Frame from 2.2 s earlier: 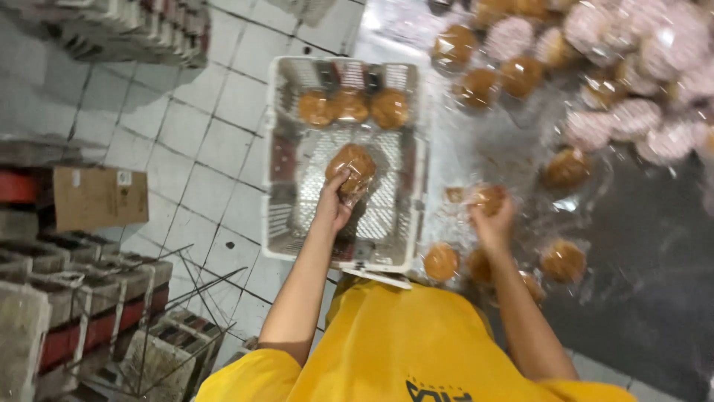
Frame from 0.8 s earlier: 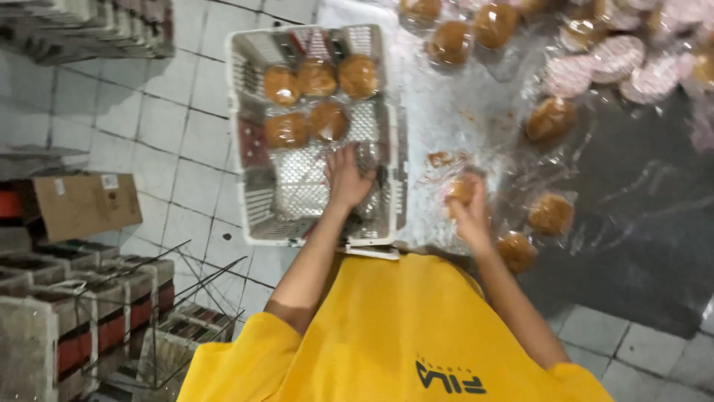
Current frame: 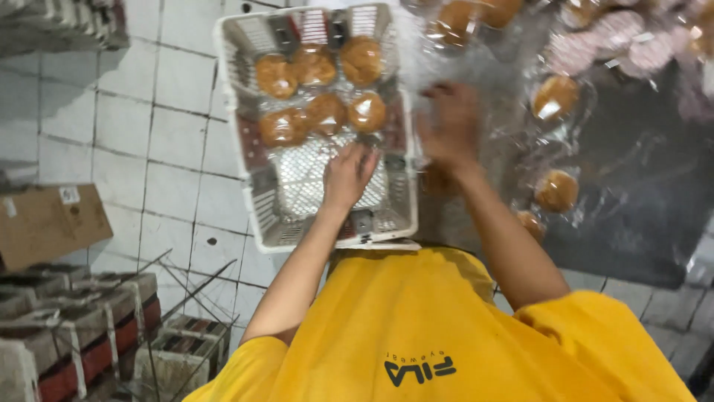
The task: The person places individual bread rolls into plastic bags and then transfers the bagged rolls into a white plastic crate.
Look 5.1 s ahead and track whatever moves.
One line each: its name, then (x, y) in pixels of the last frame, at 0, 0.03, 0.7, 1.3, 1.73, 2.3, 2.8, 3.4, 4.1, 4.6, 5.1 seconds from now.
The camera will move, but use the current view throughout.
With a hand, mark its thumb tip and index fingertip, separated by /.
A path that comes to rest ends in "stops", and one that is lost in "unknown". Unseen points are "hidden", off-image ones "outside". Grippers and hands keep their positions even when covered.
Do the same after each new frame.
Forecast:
bagged bread roll: (436, 179) (436, 179) (479, 174) (298, 165) stops
bagged bread roll: (529, 227) (529, 227) (524, 226) (328, 153) (348, 152) (341, 154) (328, 156) (336, 155) stops
bagged bread roll: (556, 191) (556, 191) (556, 191) (556, 191) (556, 191) (520, 149) (371, 148) stops
bagged bread roll: (554, 97) (554, 97) (554, 97) (554, 97) (554, 97) (554, 97) (554, 97) (566, 94) (626, 206) (596, 240) (538, 218)
left hand: (376, 154)/(367, 152) (392, 159)/(378, 165) (486, 199)/(476, 154) (322, 174)/(284, 150) (346, 166)/(342, 156) (358, 177)/(359, 146) (338, 169)/(347, 147) (490, 179)/(479, 140) (639, 218)/(622, 171) (602, 249)/(595, 179) (543, 205)/(528, 164)
right hand: (418, 115)/(423, 98) (449, 115)/(453, 104) (504, 238)/(525, 205) (329, 178)/(331, 140) (488, 150)/(485, 148) (502, 169)/(521, 132) (350, 169)/(356, 133) (541, 102)/(579, 63) (659, 210)/(685, 161) (612, 180)/(618, 184) (614, 224)/(628, 206)

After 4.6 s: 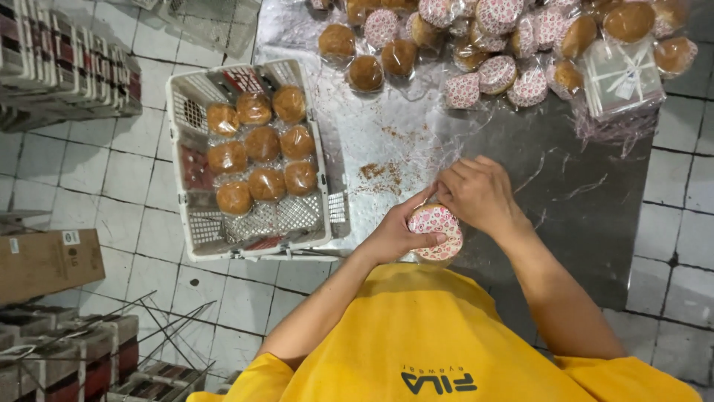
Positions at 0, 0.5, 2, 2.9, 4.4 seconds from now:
bagged bread roll: (435, 232) (389, 216) (430, 196) (238, 215) (239, 226)
bagged bread roll: (462, 90) (462, 90) (462, 90) (327, 160) hidden
left hand: (440, 239)/(434, 182) (388, 203)/(386, 174) (421, 177)/(421, 191) (253, 231)/(242, 190) (339, 168)/(324, 153)
right hand: (444, 180)/(448, 183) (491, 230)/(511, 216) (445, 201)/(446, 197) (318, 154)/(318, 143) (469, 118)/(468, 109)

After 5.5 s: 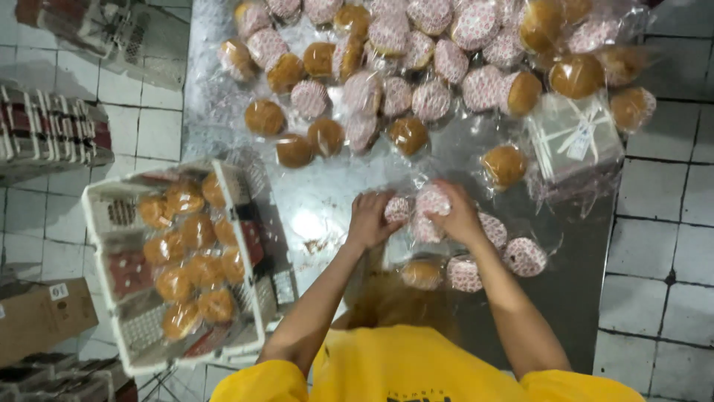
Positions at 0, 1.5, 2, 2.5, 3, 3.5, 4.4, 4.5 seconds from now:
bagged bread roll: (396, 209) (238, 314) (239, 309) stops
bagged bread roll: (431, 214) (321, 292) (270, 294) (312, 320) (247, 265) (126, 209) (129, 215) (129, 215)
bagged bread roll: hidden (410, 240) (410, 240) (424, 225) (268, 238) (171, 191) (163, 199) (163, 199)
bagged bread roll: hidden (367, 205) (367, 205) (367, 205) (367, 205) (367, 205) (345, 243) (335, 244)
left hand: (404, 223)/(396, 192) (231, 328)/(232, 295) (239, 309)/(231, 282) (304, 319)/(309, 306) (234, 267)/(230, 249) (167, 226)/(146, 196) (349, 255)/(341, 231) (334, 257)/(327, 234)
right hand: (427, 215)/(436, 179) (327, 278)/(329, 254) (269, 295)/(284, 274) (420, 230)/(440, 206) (287, 236)/(295, 219) (195, 196)/(205, 181) (429, 239)/(452, 212) (458, 249)/(483, 216)

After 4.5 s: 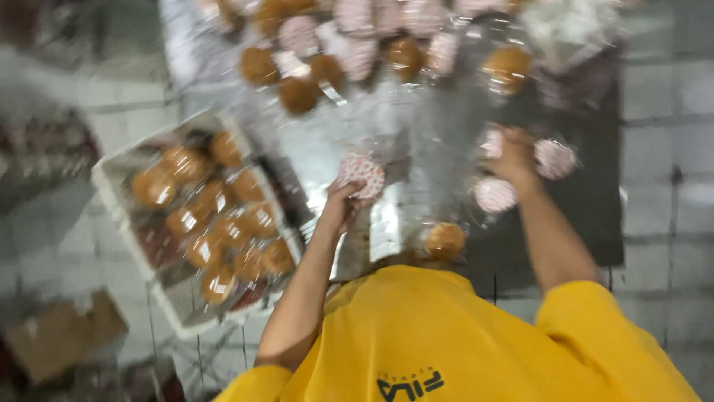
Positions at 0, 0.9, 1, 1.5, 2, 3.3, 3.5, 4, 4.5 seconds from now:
bagged bread roll: (360, 176) (202, 142) (217, 147) stops
bagged bread roll: (498, 144) (342, 178) (346, 179) (363, 172) (329, 203) (175, 224) stops
bagged bread roll: hidden (455, 91) (455, 91) (455, 91) (441, 109) (207, 198) stops
bagged bread roll: (445, 240) (445, 240) (445, 240) (445, 240) (445, 240) (445, 240) (449, 231) (285, 215) (232, 184)
bagged bread roll: (494, 194) (494, 194) (494, 194) (494, 194) (494, 194) (490, 190) (498, 189) (378, 178) (282, 203)
left hand: (366, 179)/(353, 164) (226, 161)/(193, 143) (241, 162)/(214, 142) (362, 161)/(341, 141) (321, 208)/(313, 187) (418, 246)/(420, 229) (442, 265)/(468, 241) (304, 226)/(263, 200) (253, 189)/(205, 174)
right hand: (480, 162)/(499, 123) (335, 176)/(338, 159) (339, 179)/(344, 162) (385, 149)/(379, 154) (428, 118)/(434, 91) (471, 198)/(487, 167) (494, 190)/(517, 163) (404, 163)/(381, 161) (309, 183)/(289, 180)

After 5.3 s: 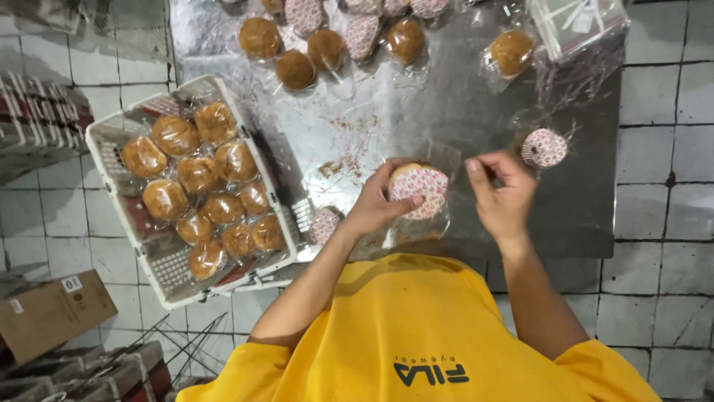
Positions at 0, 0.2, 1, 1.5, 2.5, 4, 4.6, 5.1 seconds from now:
bagged bread roll: (418, 191) (466, 203) (418, 184) (416, 203) (251, 218) (179, 239) stops
bagged bread roll: (325, 226) (325, 226) (325, 226) (325, 226) (325, 226) (208, 213) (225, 216) (207, 223)
bagged bread roll: (543, 147) (543, 147) (543, 147) (543, 147) (543, 147) (541, 164) (422, 187) (332, 220)
left hand: (421, 205)/(413, 160) (456, 214)/(447, 150) (423, 184)/(408, 148) (399, 162)/(402, 159) (256, 220)/(234, 203) (232, 211)/(192, 199) (206, 213)/(204, 206) (322, 216)/(310, 170)
right hand: (463, 163)/(461, 165) (459, 156)/(462, 151) (494, 195)/(487, 186) (425, 203)/(423, 181) (348, 224)/(346, 213) (513, 173)/(539, 143) (407, 186)/(434, 169) (344, 218)/(350, 166)

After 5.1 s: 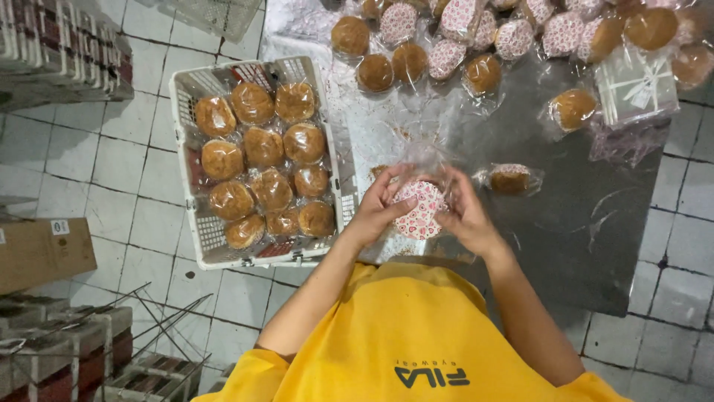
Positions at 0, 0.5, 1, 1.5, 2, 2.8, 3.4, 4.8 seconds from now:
bagged bread roll: (419, 209) (422, 229) (477, 194) (483, 211) (416, 185) (452, 212) (430, 219) (301, 179)
left hand: (416, 202)/(407, 159) (427, 234)/(414, 167) (413, 228)/(414, 166) (478, 226)/(484, 168) (407, 181)/(401, 161) (429, 169)/(430, 171) (407, 221)/(407, 222) (295, 195)/(291, 198)
right hand: (436, 209)/(445, 164) (422, 178)/(420, 170) (523, 130)/(520, 138) (514, 131)/(513, 130) (502, 221)/(501, 215) (468, 211)/(460, 186) (449, 221)/(452, 221) (392, 151)/(400, 131)

